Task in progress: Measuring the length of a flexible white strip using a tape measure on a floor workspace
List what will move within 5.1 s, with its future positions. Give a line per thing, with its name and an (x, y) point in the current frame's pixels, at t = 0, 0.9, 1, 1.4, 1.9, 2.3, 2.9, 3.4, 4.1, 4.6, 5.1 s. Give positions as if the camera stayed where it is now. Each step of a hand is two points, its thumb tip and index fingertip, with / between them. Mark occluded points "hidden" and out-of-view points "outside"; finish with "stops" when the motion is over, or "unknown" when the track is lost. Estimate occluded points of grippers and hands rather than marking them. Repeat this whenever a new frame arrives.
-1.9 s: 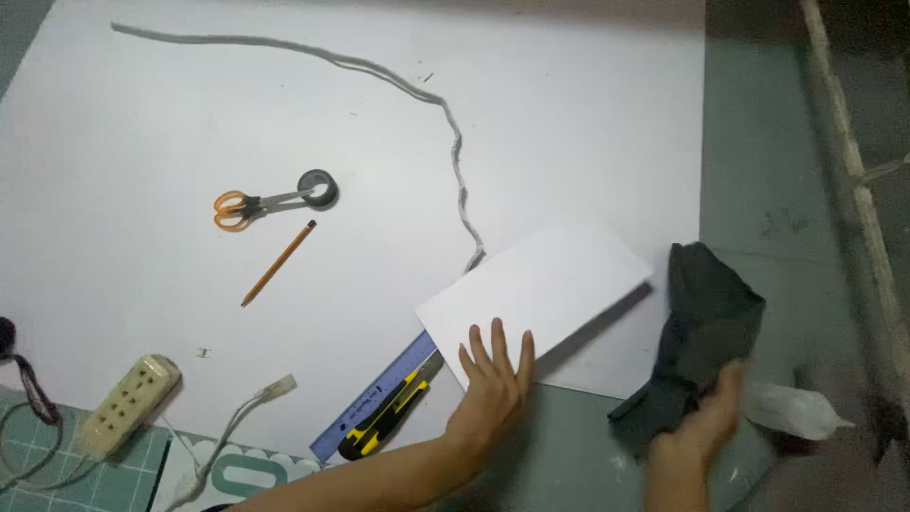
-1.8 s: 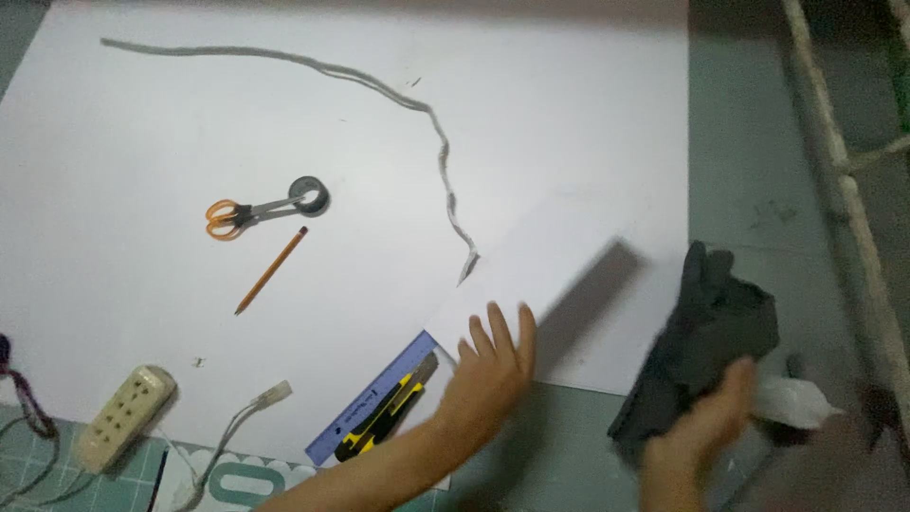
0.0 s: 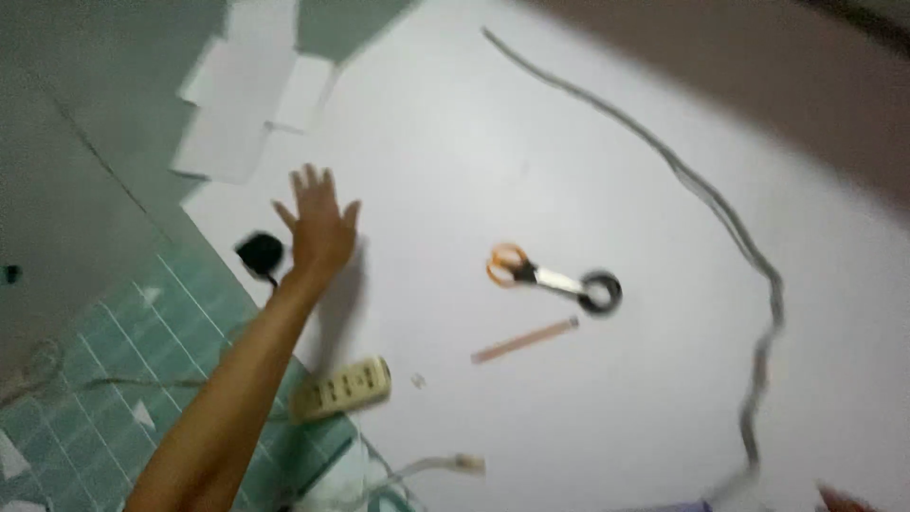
yellow and black utility knife: hidden outside outside outside outside outside outside outside (520, 404) (467, 371) (429, 376)
flexible white strip: (700, 188) (700, 188) (700, 188) (700, 188) (700, 188) (700, 188) (700, 188) (700, 188) (711, 229) (724, 239) (682, 230)
left hand: (353, 205)/(325, 179) outside outside outside/(567, 508) outside outside outside outside (527, 440)/(508, 399) (449, 389)/(456, 358) (332, 392)/(329, 373)

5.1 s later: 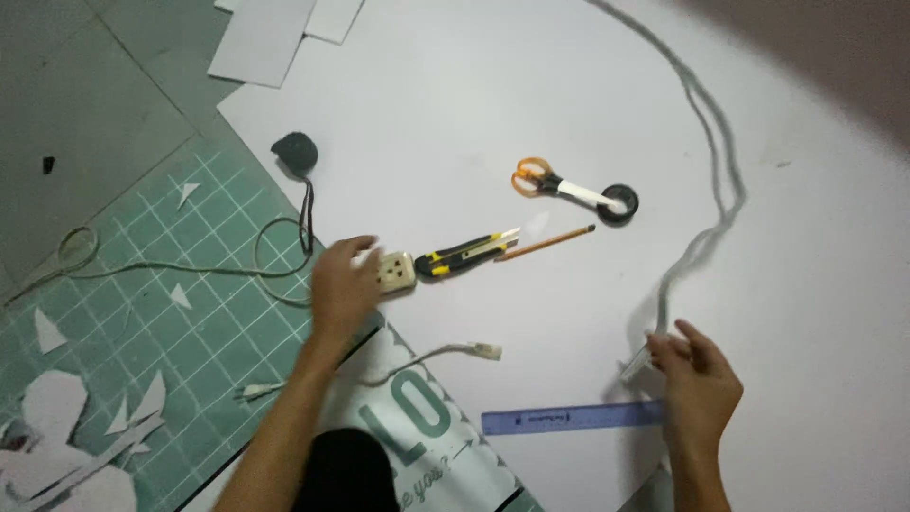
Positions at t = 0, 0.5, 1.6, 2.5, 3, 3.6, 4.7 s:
green and black tape measure: (296, 152) (279, 145) (819, 394) outside outside outside (759, 487)
flexible white strip: (714, 117) (683, 101) (902, 243) stops
left hand: (374, 252)/(370, 240) (300, 190)/(283, 192) (685, 397)/(719, 405) (698, 412)/(706, 406) (658, 378)/(669, 365) (724, 454)/(717, 461) (624, 339)/(608, 356)
right hand: (655, 339)/(676, 325) (659, 351)/(679, 342) (742, 386)/(760, 346) (709, 499)/(705, 462) outside/(727, 481) (721, 474)/(723, 463) (678, 474)/(660, 439)

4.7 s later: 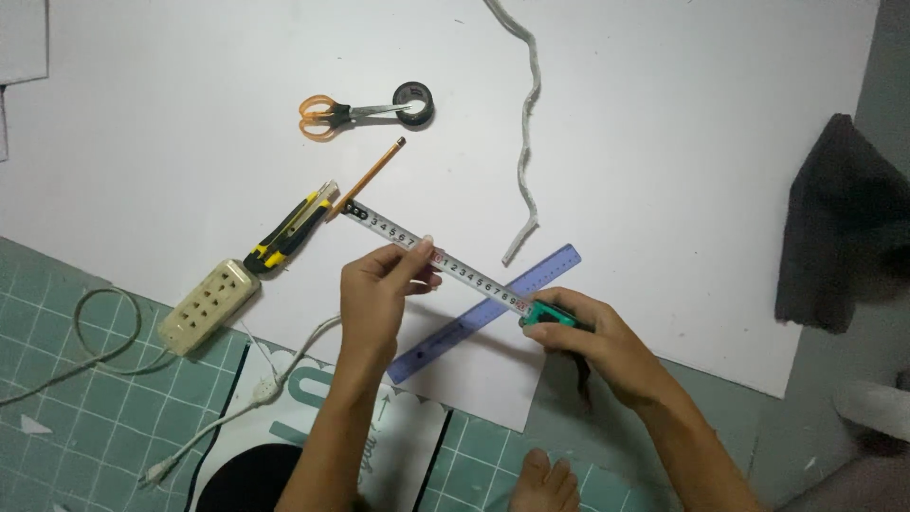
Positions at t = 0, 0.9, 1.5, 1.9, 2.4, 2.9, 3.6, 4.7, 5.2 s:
green and black tape measure: (555, 319) (568, 316) (582, 305) (608, 305) (568, 304) (634, 311) (593, 316) (603, 317) (637, 313)
left hand: (426, 242)/(428, 263) (527, 299)/(525, 306) (407, 240)/(408, 269) (343, 234)/(362, 249) (508, 280)/(505, 296) (389, 234)/(397, 245) (531, 298)/(537, 311) (551, 301)/(550, 319) (452, 253)/(460, 263)
right hand: (535, 333)/(526, 308) (532, 330)/(528, 303) (550, 319)/(541, 299) (577, 323)/(568, 304) (542, 320)/(536, 295) (608, 328)/(590, 315) (562, 331)/(557, 322) (571, 334)/(564, 306) (606, 328)/(592, 314)

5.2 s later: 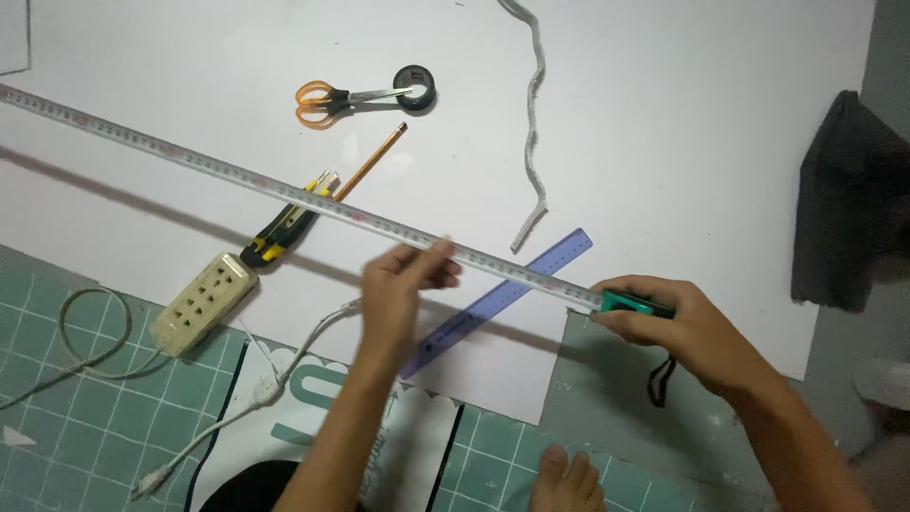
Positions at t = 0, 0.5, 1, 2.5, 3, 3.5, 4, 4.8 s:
green and black tape measure: (634, 306) (617, 307) (620, 310) (634, 315) (622, 318) (614, 314) (613, 314) (604, 334)
left hand: (447, 248)/(455, 258) (506, 287)/(508, 290) (497, 265)/(497, 285) (489, 256)/(485, 279) (498, 261)/(496, 281) (504, 264)/(502, 286) (516, 272)/(511, 291) (509, 269)/(505, 286)
right hand: (604, 321)/(588, 308) (590, 324)/(575, 309) (592, 329)/(580, 304) (599, 331)/(590, 304) (595, 333)/(580, 305) (582, 323)/(572, 307) (576, 325)/(571, 306) (584, 308)/(564, 309)

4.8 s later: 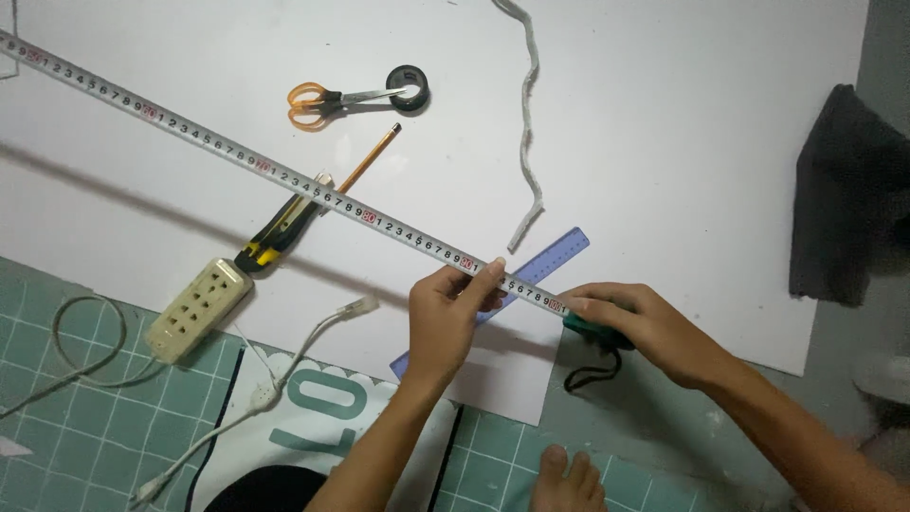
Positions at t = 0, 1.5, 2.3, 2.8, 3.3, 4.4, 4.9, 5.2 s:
green and black tape measure: (597, 330) (671, 292) (689, 293) (652, 292) (600, 287) (625, 278) stops
flexible white strip: (512, 10) outside outside outside outside outside outside outside
left hand: (501, 267)/(497, 284) (525, 222)/(508, 206) (477, 161)/(495, 155) (331, 135)/(355, 113) (286, 101)/(289, 92) (426, 218)/(460, 211) (522, 262)/(540, 234) (540, 238)/(561, 218)
right hand: (577, 304)/(557, 306) (675, 265)/(655, 263) (702, 221)/(646, 272) (672, 234)/(624, 257) (616, 229)/(572, 257) (596, 289)/(640, 247) (549, 300)/(538, 276) (560, 286)/(544, 271)

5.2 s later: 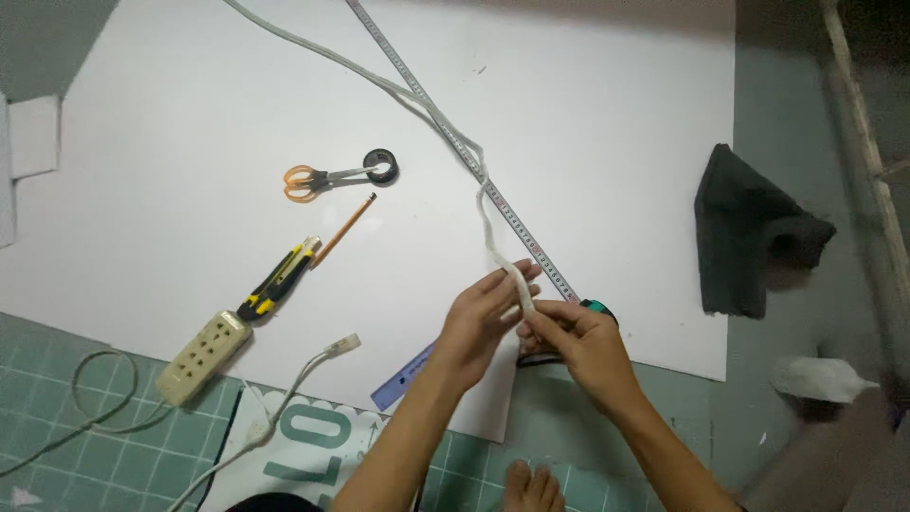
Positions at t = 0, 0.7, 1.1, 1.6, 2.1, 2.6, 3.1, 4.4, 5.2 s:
flexible white strip: (434, 114) (376, 163) (357, 165) (355, 182) (344, 205) (355, 225) (345, 222) (450, 245) (377, 255)
left hand: (510, 280)/(528, 265) (389, 174)/(405, 163) (335, 141)/(349, 135) (343, 168)/(330, 164) (346, 195)/(330, 195) (354, 214)/(340, 213) (367, 214)/(357, 214) (206, 214)/(218, 201) (173, 229)/(169, 228)
right hand: (533, 319)/(520, 311) (562, 351)/(550, 340) (565, 316)/(553, 314) (624, 204)/(599, 199) (597, 205)/(592, 199) (608, 203)/(603, 191) (545, 228)/(555, 203) (644, 247)/(639, 241) (674, 241)/(651, 233)

